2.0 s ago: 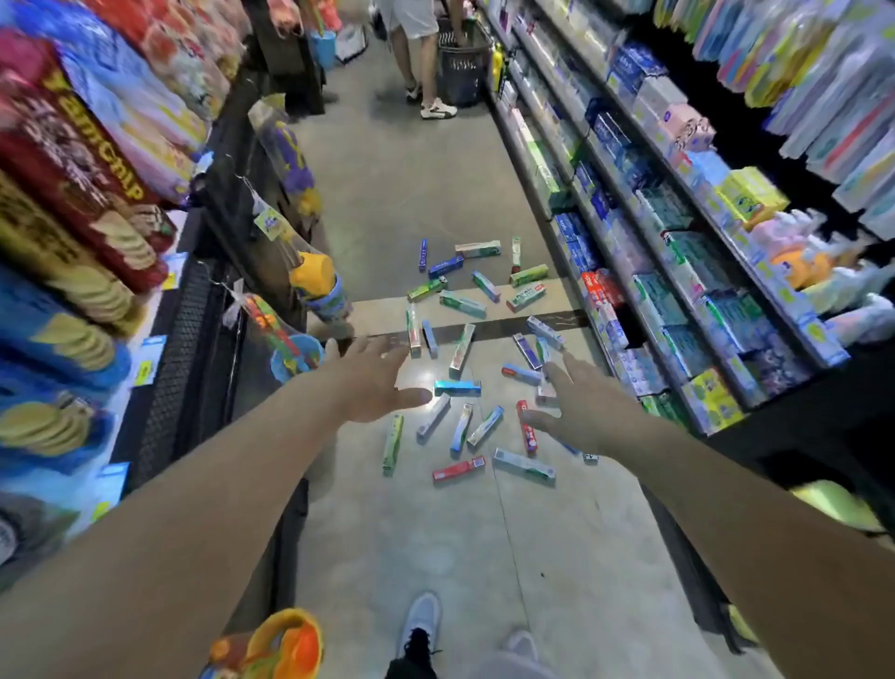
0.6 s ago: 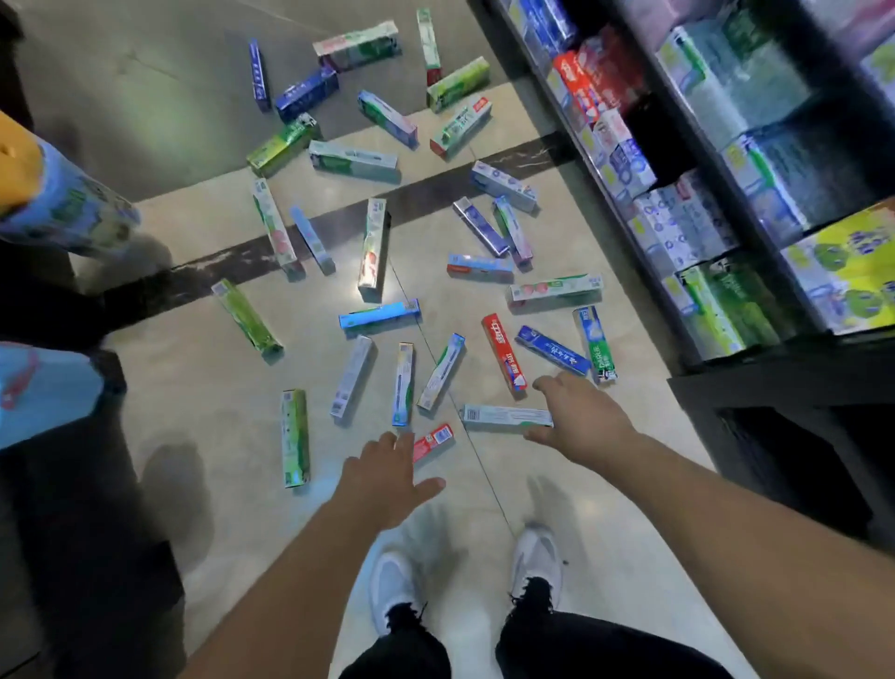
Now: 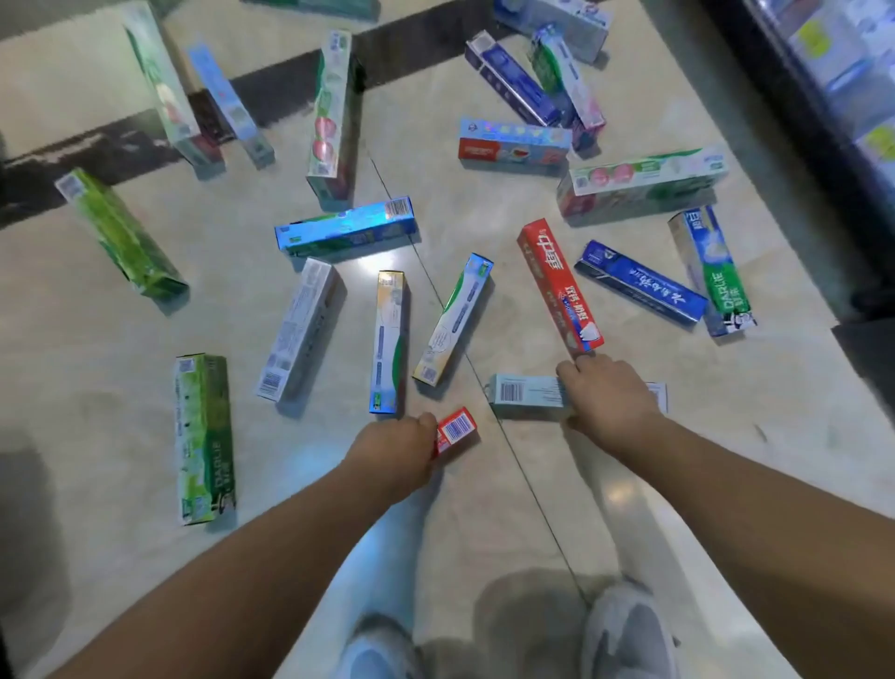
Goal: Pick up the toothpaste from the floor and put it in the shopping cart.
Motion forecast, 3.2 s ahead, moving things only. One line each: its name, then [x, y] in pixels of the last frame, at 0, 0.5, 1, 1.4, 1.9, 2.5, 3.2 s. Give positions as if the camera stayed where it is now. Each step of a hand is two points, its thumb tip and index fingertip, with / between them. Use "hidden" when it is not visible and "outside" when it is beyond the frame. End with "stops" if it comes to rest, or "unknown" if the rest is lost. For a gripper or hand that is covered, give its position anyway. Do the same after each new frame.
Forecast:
red toothpaste box with tooth picture: [445, 435] [368, 349] hidden hidden hidden hidden hidden
pale blue and green Darlie Bio toothpaste box: [566, 396] [697, 238] hidden hidden hidden hidden hidden
left hand: [430, 455]/[420, 429] [420, 325]/[371, 287] unknown
right hand: [575, 414]/[567, 383] [663, 267]/[681, 242] unknown

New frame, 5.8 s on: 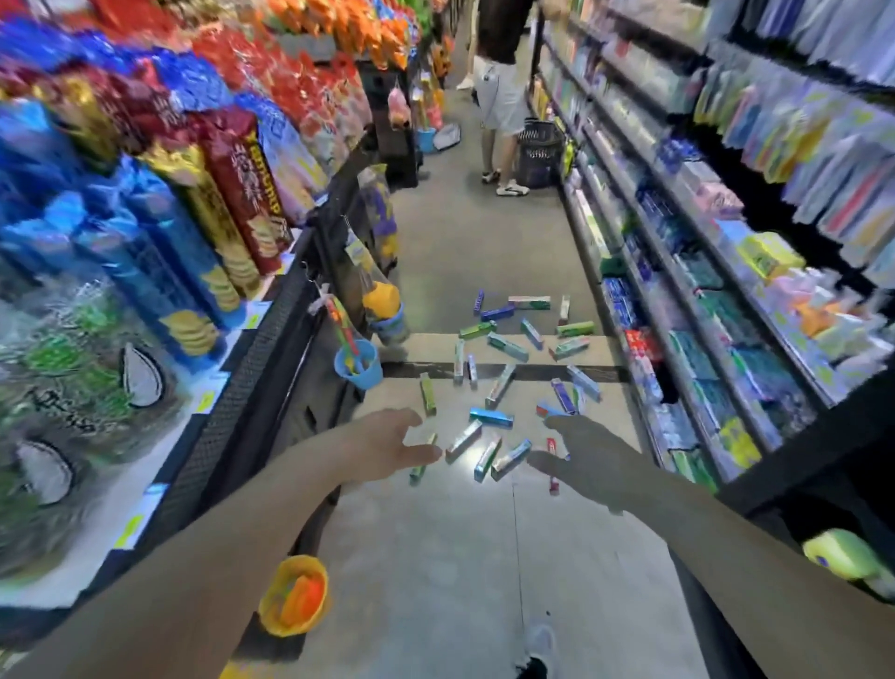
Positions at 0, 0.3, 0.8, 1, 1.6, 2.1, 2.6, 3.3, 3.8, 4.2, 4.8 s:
silver-white toothpaste box: [463, 441] [463, 441] [463, 441] [463, 441] [463, 441] [471, 437] [475, 374] [610, 278] [849, 497] outside outside
red Zhonghua toothpaste box: [552, 466] [552, 466] [552, 466] [552, 466] [552, 466] [550, 457] [549, 387] [658, 327] outside outside hidden
left hand: [440, 450]/[417, 421] [470, 374]/[448, 360] [474, 334]/[459, 331] [473, 340]/[461, 337] [475, 423]/[468, 413] [467, 436]/[465, 430] [484, 364]/[476, 357] [628, 266]/[625, 257] outside outside unknown

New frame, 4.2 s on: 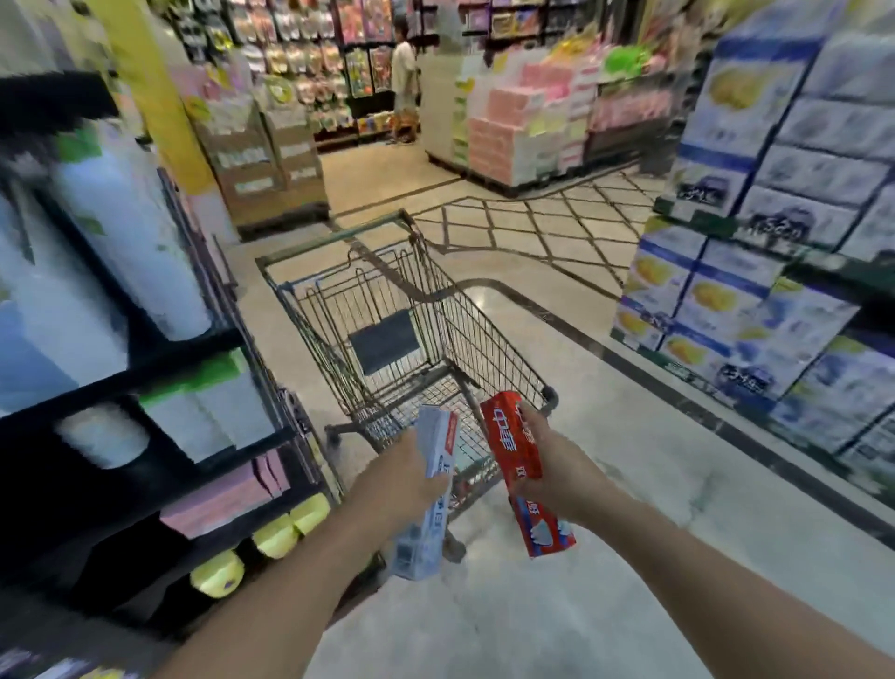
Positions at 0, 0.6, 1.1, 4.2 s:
silver-white toothpaste box: [427, 491] [443, 360] [446, 394] hidden
red Zhonghua toothpaste box: [527, 473] [509, 365] [482, 387] hidden
left hand: [449, 470]/[418, 444] [457, 340]/[439, 336] [448, 372]/[436, 375] unknown
right hand: [507, 484]/[521, 394] [490, 353]/[501, 306] [479, 380]/[475, 339] outside

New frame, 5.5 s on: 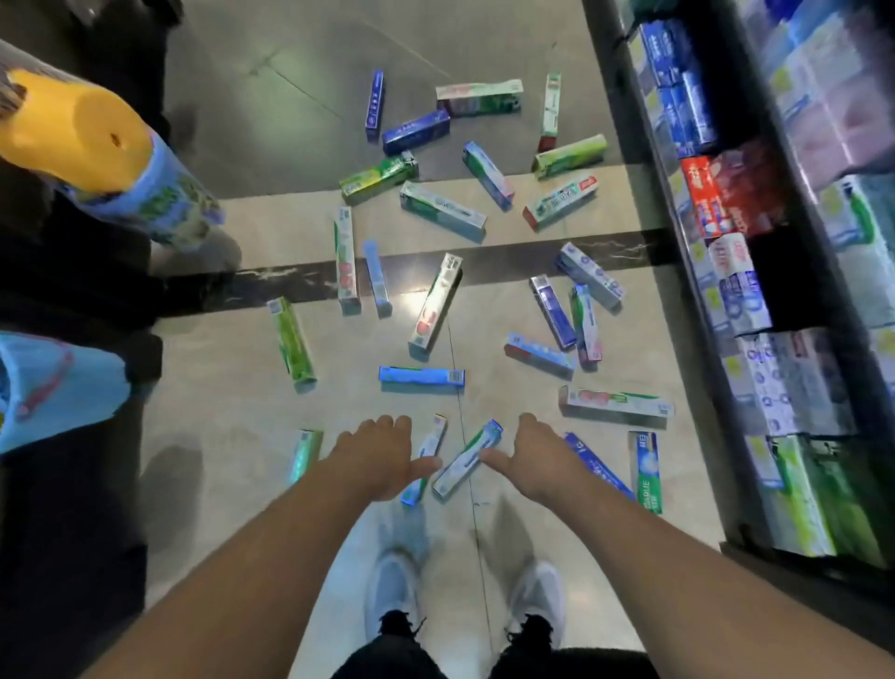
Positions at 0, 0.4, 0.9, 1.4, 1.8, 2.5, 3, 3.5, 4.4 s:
blue, white and cream Darlie toothpaste box: [425, 459] [424, 460] [409, 445] [563, 326] hidden hidden hidden hidden hidden
blue, green and white Darlie toothpaste box: [467, 458] [464, 460] [490, 456] outside hidden hidden hidden hidden hidden
left hand: [437, 456]/[402, 427] [438, 453]/[418, 433] [426, 428]/[406, 419] [683, 245]/[545, 156] unknown
right hand: [480, 452]/[518, 432] [459, 437]/[504, 424] [491, 440]/[516, 399] outside unknown

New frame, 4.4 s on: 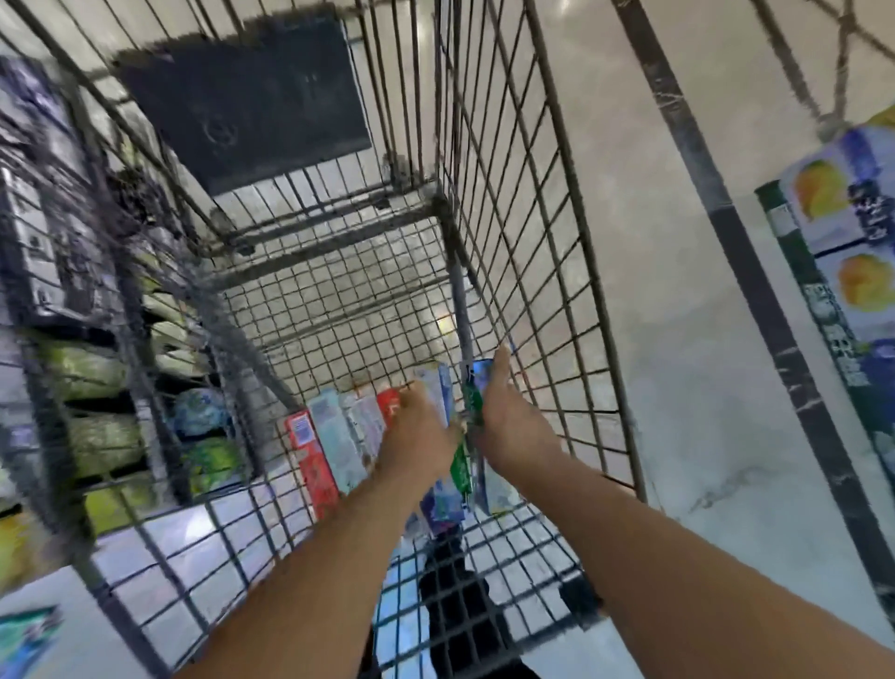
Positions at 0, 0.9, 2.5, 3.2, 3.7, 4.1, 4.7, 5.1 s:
left hand: [458, 421]/[415, 407] [331, 431]/[293, 404] unknown
right hand: [483, 428]/[507, 342] [409, 412]/[442, 345] unknown

